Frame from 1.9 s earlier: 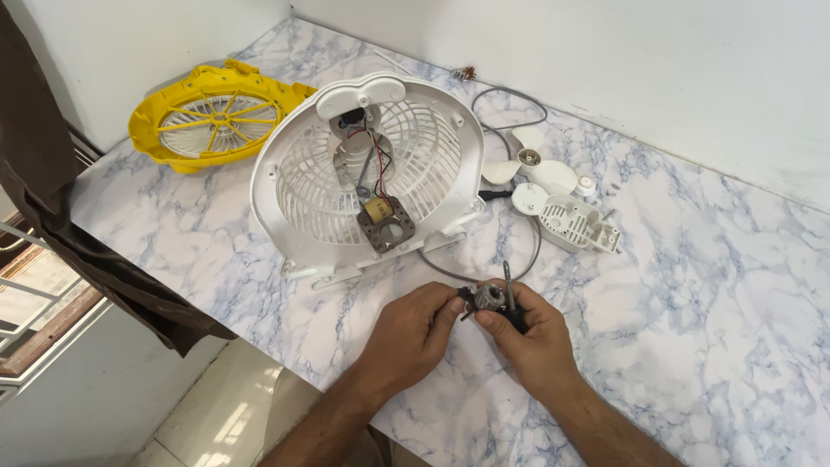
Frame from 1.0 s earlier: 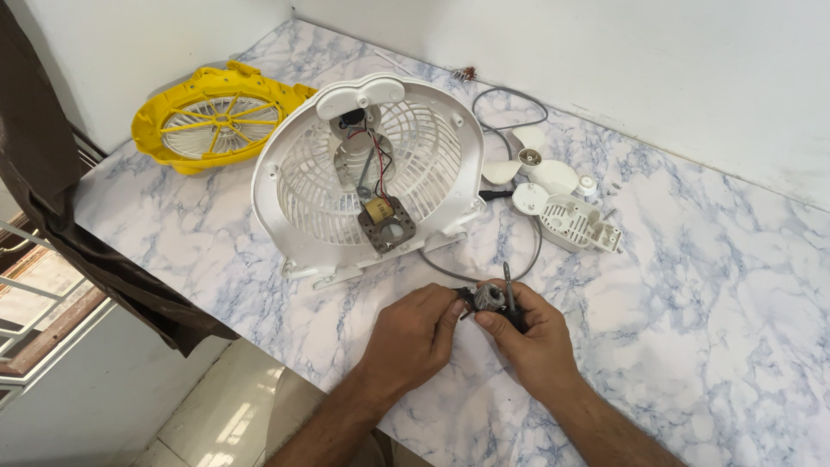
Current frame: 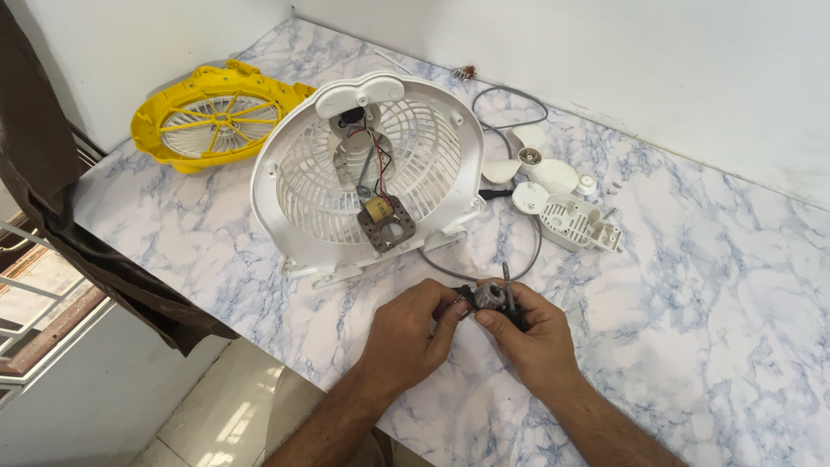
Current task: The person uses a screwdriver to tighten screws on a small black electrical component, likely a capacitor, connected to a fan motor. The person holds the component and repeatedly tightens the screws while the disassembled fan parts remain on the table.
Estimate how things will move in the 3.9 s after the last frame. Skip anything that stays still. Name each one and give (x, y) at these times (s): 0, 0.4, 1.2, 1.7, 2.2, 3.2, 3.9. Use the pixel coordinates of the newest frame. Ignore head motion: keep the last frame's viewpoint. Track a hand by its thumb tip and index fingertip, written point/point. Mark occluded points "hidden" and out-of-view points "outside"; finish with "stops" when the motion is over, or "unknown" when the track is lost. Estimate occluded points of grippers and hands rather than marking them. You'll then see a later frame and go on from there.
black-handled screwdriver: (511, 304) (508, 303) (511, 310) (515, 317) (514, 319) (512, 322) (516, 302)
metal rotor with shaft and bracket: (488, 297) (482, 298) (452, 290) (456, 296) (455, 303) (447, 302) (453, 297)
left hand: (463, 306)/(452, 304) (468, 315)/(452, 271) (437, 284)/(457, 266) (457, 319)/(467, 271) (457, 327)/(468, 279) (457, 321)/(457, 280) (459, 324)/(467, 271)
right hand: (483, 312)/(479, 290) (481, 315)/(476, 288) (477, 319)/(480, 294) (486, 318)/(484, 304) (485, 318)/(481, 306) (483, 323)/(475, 311) (488, 307)/(483, 297)

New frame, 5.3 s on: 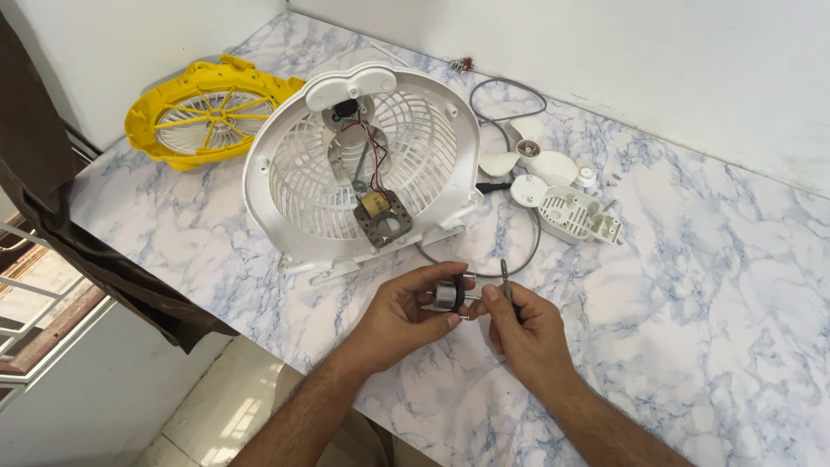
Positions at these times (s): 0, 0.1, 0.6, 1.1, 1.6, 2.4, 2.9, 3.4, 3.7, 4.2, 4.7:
black-handled screwdriver: (508, 292) (506, 292) (503, 289) (514, 239) (517, 244) (563, 274) stops
metal rotor with shaft and bracket: (451, 294) (449, 294) (446, 292) (436, 278) (437, 279) (493, 264) (491, 256) (486, 264) stops
black bearing bracket: hidden hidden hidden hidden hidden (437, 292) (430, 278) (416, 267) (416, 268) (414, 271) (446, 243)
left hand: (456, 321)/(464, 269) (453, 320)/(464, 268) (453, 318)/(462, 268) (447, 297)/(440, 259) (442, 297)/(441, 264) (457, 327)/(427, 263) (414, 297)/(413, 279) (402, 284)/(406, 266) (395, 284)/(395, 270) (397, 291)/(393, 280) (401, 273)/(381, 239)
right hand: (492, 289)/(474, 308) (487, 291)/(469, 307) (493, 294)/(477, 296) (530, 276)/(525, 239) (531, 275)/(530, 241) (500, 287)/(496, 284) (506, 275)/(507, 268) (500, 282)/(504, 276) (497, 288)/(505, 280) (502, 281)/(507, 260) (458, 254)/(452, 234)

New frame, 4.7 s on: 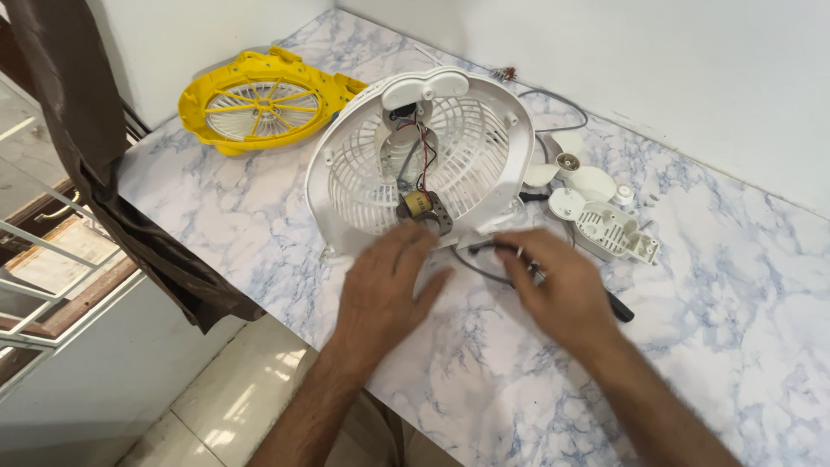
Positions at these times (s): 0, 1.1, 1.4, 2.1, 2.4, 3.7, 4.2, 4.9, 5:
black bearing bracket: (490, 246) (504, 170) (493, 172) (485, 165) (485, 169) (468, 166) (460, 173) (449, 183) (447, 184)
motor stator with yellow coil: (424, 211) (441, 193) (437, 193) (429, 204) (430, 204) (456, 191) (448, 186) (432, 201) (430, 202)
left hand: (445, 271)/(432, 237) (417, 180)/(438, 172) (445, 213)/(433, 179) (439, 226)/(414, 188) (438, 228)/(423, 189) (426, 188)/(449, 173) (419, 192)/(421, 160) (402, 184)/(422, 169) (403, 186)/(422, 169)
right hand: (502, 258)/(497, 239) (515, 188)/(517, 159) (512, 181)/(505, 180) (499, 190)/(505, 166) (502, 192)/(501, 173) (468, 202)/(462, 194) (481, 194)/(465, 188) (466, 214)/(463, 184) (463, 215)/(463, 187)

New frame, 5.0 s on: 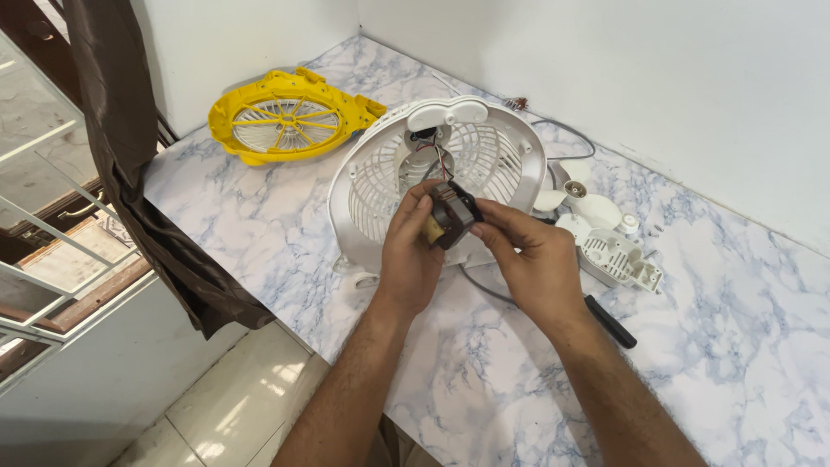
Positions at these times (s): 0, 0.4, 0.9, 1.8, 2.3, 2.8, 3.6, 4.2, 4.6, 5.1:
black bearing bracket: (466, 200) (457, 203) (441, 208) (436, 218) (432, 222) (428, 223) (435, 212) (473, 193) (475, 194) (474, 202)
motor stator with yellow coil: (447, 215) (427, 218) (423, 221) (419, 225) (416, 223) (414, 224) (423, 218) (464, 205) (467, 206) (467, 214)
left hand: (423, 199)/(442, 184) (406, 203)/(429, 192) (403, 201)/(432, 192) (401, 207)/(437, 199) (401, 207)/(434, 198) (396, 206)/(433, 205) (397, 202)/(432, 180) (467, 225)/(458, 184) (473, 224)/(462, 179) (472, 228)/(465, 190)
right hand: (479, 230)/(480, 203) (472, 233)/(478, 212) (456, 242)/(460, 226) (447, 256)/(443, 234) (451, 251)/(439, 232) (447, 254)/(437, 236) (424, 266)/(448, 221) (497, 208)/(498, 185) (500, 205)/(500, 183) (508, 205)/(498, 193)

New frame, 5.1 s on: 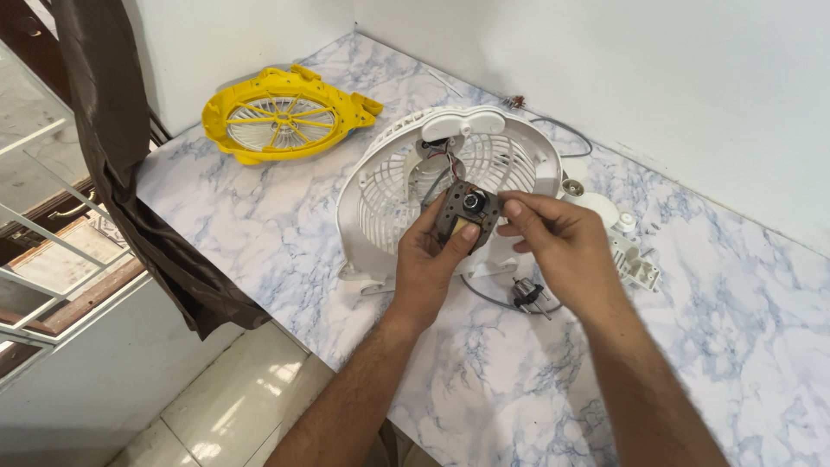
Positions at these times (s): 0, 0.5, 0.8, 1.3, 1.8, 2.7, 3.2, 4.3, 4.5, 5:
metal rotor with shaft and bracket: (527, 293) (526, 292) (526, 293) (519, 252) (505, 212) (492, 221) (485, 220) (476, 219) stops
left hand: (472, 228)/(464, 190) (465, 224)/(451, 183) (473, 231)/(450, 186) (476, 232)/(454, 186) (481, 237)/(457, 189) (486, 244)/(464, 192) (486, 246)/(465, 193) (476, 239)/(462, 194) (478, 240)/(463, 195) (472, 236)/(463, 201)
right hand: (508, 205)/(498, 193) (548, 313)/(556, 307) (540, 315)/(548, 315) (547, 267)/(541, 262) (531, 236)/(532, 227) (511, 242)/(519, 236) (501, 240)/(509, 236) (489, 239)/(498, 227) (490, 239)/(497, 228) (487, 238)/(497, 220)

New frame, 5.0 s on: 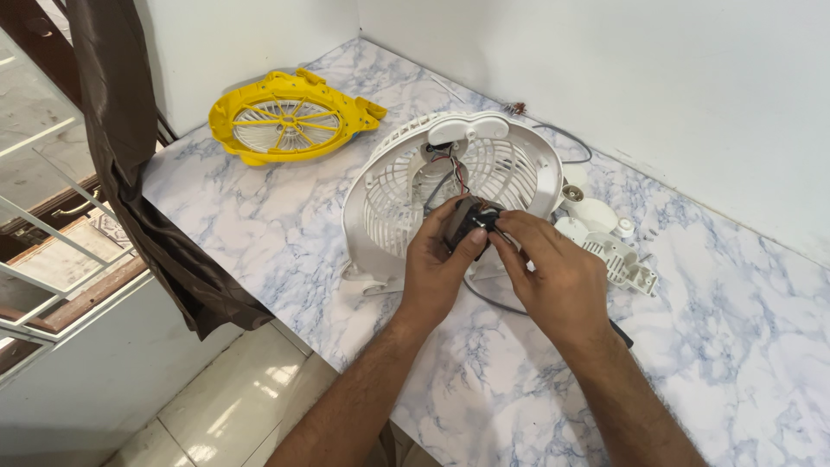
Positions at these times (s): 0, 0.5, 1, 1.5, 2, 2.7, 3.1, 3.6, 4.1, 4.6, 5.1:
left hand: (478, 235)/(469, 200) (458, 217)/(464, 195) (461, 220)/(466, 198) (462, 221)/(469, 200) (473, 225)/(469, 201) (478, 233)/(464, 198) (481, 236)/(460, 200) (485, 239)/(470, 196) (482, 237)/(463, 208) (486, 246)/(464, 218) (482, 242)/(462, 216)
right hand: (493, 236)/(504, 219) (499, 233)/(504, 210) (503, 232)/(502, 214) (494, 238)/(496, 212) (495, 242)/(504, 210) (503, 230)/(516, 224) (506, 236)/(510, 222) (504, 231)/(513, 244) (491, 245)/(503, 206) (503, 250)/(503, 218) (492, 256)/(500, 217)

